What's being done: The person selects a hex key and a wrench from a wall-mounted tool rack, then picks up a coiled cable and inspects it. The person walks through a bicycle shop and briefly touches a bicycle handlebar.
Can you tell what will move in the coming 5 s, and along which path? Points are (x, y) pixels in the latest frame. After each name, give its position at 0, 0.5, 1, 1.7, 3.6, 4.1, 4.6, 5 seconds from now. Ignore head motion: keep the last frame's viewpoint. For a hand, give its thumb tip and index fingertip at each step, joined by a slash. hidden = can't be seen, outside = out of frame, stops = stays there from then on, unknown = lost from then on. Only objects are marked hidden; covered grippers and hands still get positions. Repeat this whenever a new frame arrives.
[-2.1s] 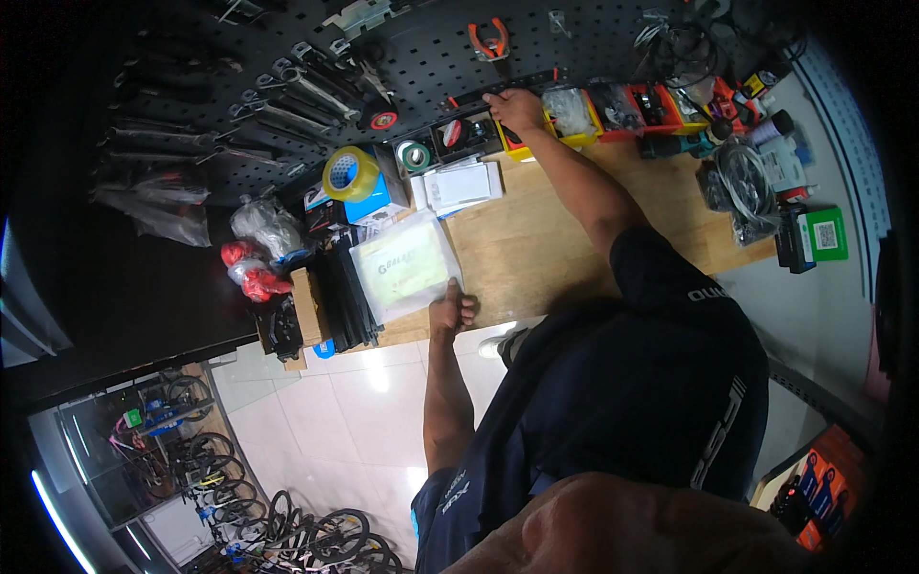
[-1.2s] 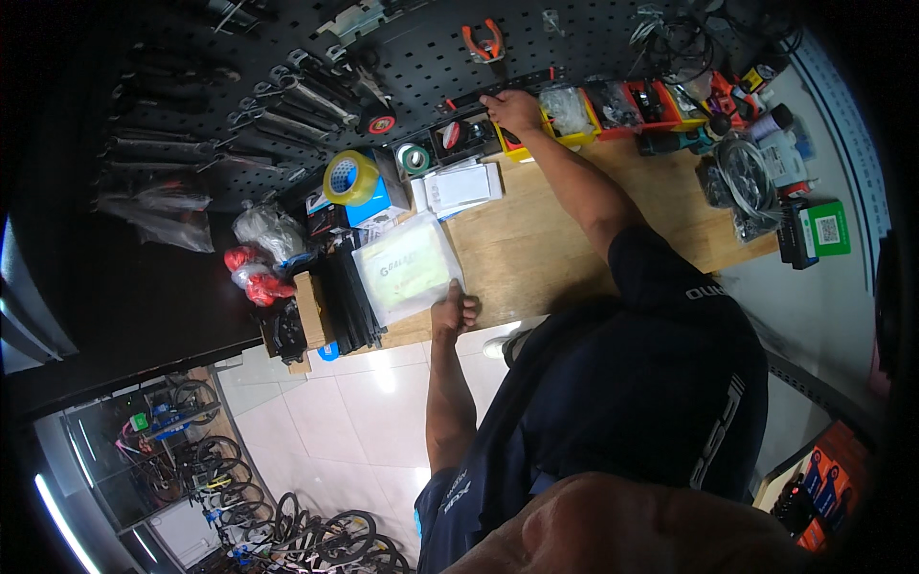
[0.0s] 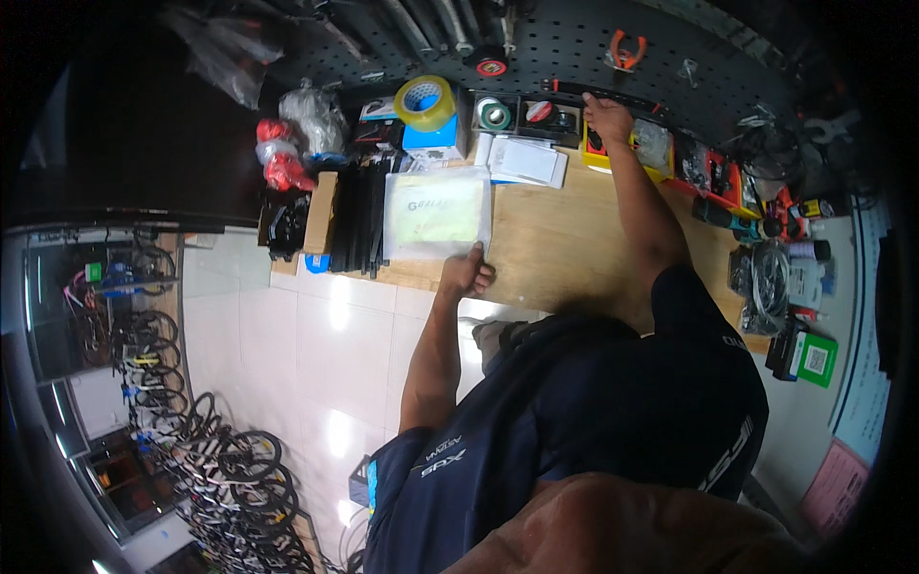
left hand: (479, 242)/(485, 273) (482, 241)/(489, 272) (482, 238)/(489, 269) (483, 237)/(492, 270) (475, 240)/(480, 271) (479, 264)/(475, 263) (512, 295)/(506, 266) (514, 297)/(516, 275)
right hand: (583, 94)/(585, 107) (586, 94)/(589, 106) (588, 92)/(591, 105) (587, 90)/(590, 104) (623, 260)/(628, 247) (622, 278)/(625, 263) stops

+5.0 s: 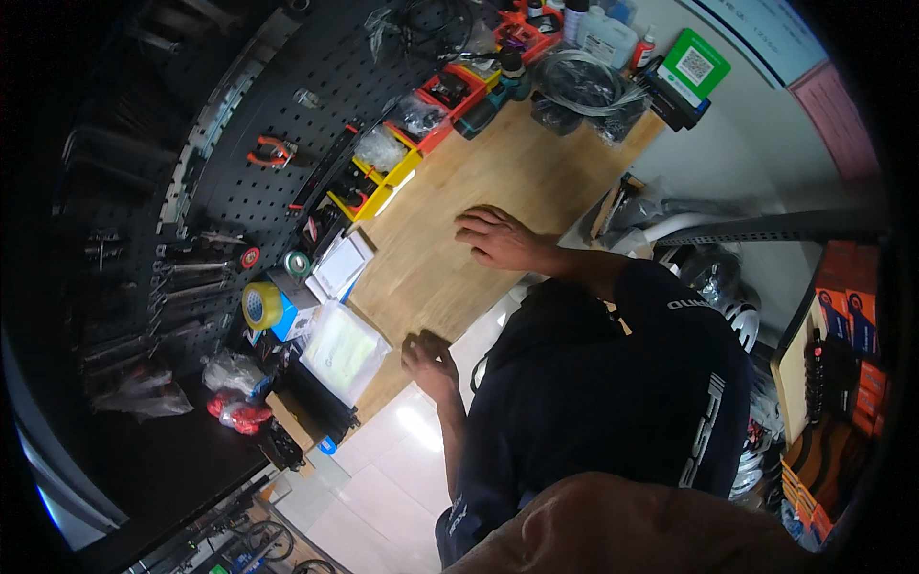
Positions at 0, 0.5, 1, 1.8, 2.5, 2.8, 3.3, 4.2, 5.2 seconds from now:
coil of silver cables: (579, 82) (579, 82) (580, 80) (626, 25) (617, 29) (600, 37) (477, 231) (455, 264) (418, 263)
left hand: (440, 345)/(422, 333) (437, 343)/(418, 333) (437, 344)/(419, 334) (440, 341)/(415, 332) (437, 342)/(416, 333) (437, 342)/(414, 334) (420, 283)/(405, 249) (386, 274)/(426, 273) (342, 302)/(371, 289)
right hand: (476, 249)/(462, 236) (545, 157)/(542, 142) (592, 114)/(588, 102) (683, 53)/(666, 43) (689, 65)/(661, 52) (680, 75)/(650, 66) (541, 212)/(523, 218) (446, 228)/(417, 207) (481, 222)/(471, 199)

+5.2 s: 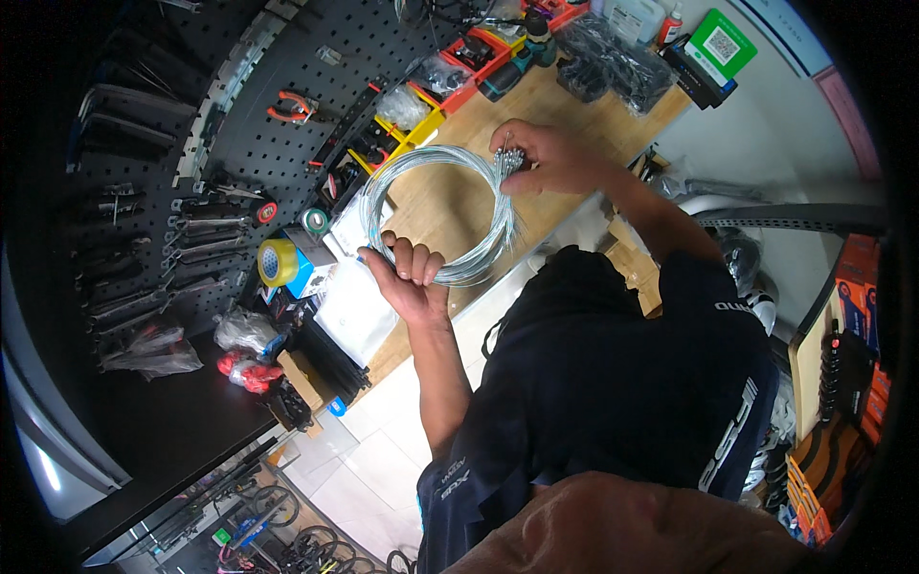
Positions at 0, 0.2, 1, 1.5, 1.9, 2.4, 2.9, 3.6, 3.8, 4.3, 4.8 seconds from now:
coil of silver cables: (438, 215) (437, 214) (432, 213) (436, 220) (429, 224) (422, 225) (423, 220) (434, 217) (455, 204) (584, 65) (580, 12)
left hand: (358, 253)/(389, 240) (359, 259)/(391, 242) (353, 263)/(384, 256) (358, 266)/(388, 258) (356, 271)/(383, 266) (348, 276)/(377, 267) (346, 277)/(378, 265) (354, 263)/(386, 258) (378, 245)/(411, 225) (435, 263)/(449, 250) (446, 287)/(456, 280)
right hand: (503, 177)/(493, 155) (495, 187)/(489, 156) (502, 148)/(486, 132) (502, 244)/(496, 226) (514, 244)/(504, 231) (509, 220)/(515, 223) (490, 175)/(483, 163) (494, 163)/(471, 153) (495, 167)/(489, 183) (611, 59)/(607, 79) (610, 1)/(605, 13)

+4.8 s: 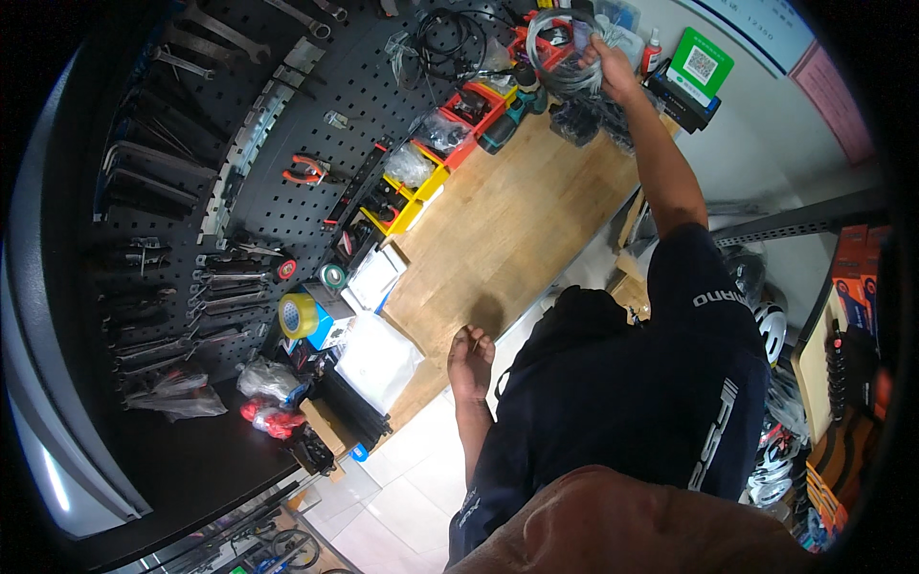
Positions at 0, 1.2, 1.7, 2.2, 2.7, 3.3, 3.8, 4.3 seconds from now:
left hand: (460, 336)/(469, 329) (448, 341)/(449, 337) (457, 341)/(460, 342) (460, 339)/(461, 341) (461, 340)/(460, 342) (461, 341)/(460, 341) (461, 339)/(461, 340) (466, 335)/(465, 336)
right hand: (591, 39)/(588, 52) (565, 150)/(565, 137) (499, 251)/(509, 243) (498, 254)/(508, 247) (498, 254)/(508, 249) (498, 254)/(507, 250) (501, 254)/(509, 250) (505, 246)/(515, 246)

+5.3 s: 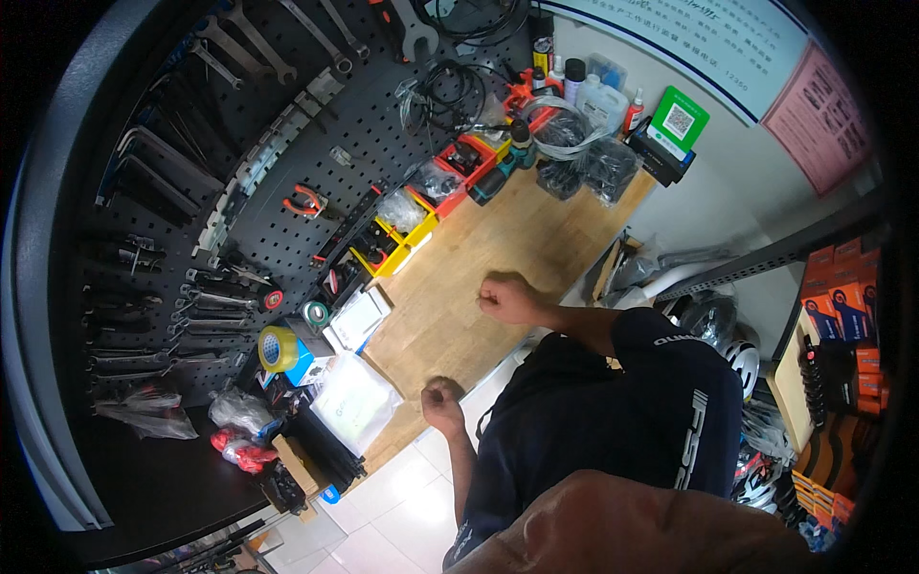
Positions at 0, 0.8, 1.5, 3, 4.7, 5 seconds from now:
left hand: (445, 382)/(442, 382) (444, 383)/(442, 385) (443, 383)/(442, 385) (460, 507)/(477, 513) outside outside
right hand: (482, 301)/(491, 297) (480, 302)/(490, 297) (481, 301)/(490, 297) (411, 432)/(418, 418) (356, 548)/(356, 541) (370, 549)/(371, 545)

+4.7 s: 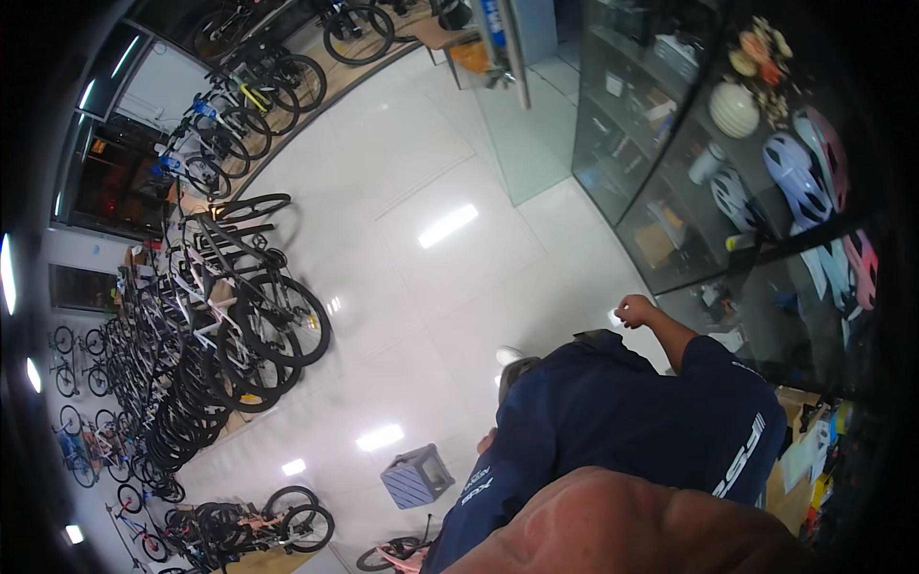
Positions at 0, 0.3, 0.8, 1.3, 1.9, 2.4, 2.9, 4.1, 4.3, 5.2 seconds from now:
left hand: (498, 425)/(496, 438) (395, 357)/(397, 368) (402, 308)/(398, 306) (371, 225)/(370, 224) (362, 128)/(364, 133) (416, 110)/(417, 115) (462, 46)/(462, 48) (577, 7)/(575, 8) outside outside
right hand: (613, 312)/(619, 313) (583, 311)/(590, 314) (507, 204)/(510, 205) (489, 172)/(493, 174) (493, 155)/(496, 160) (531, 78)/(530, 80) (543, 92)/(536, 91) (657, 71)/(656, 71) (651, 68)/(651, 70) (692, 54)/(693, 56)

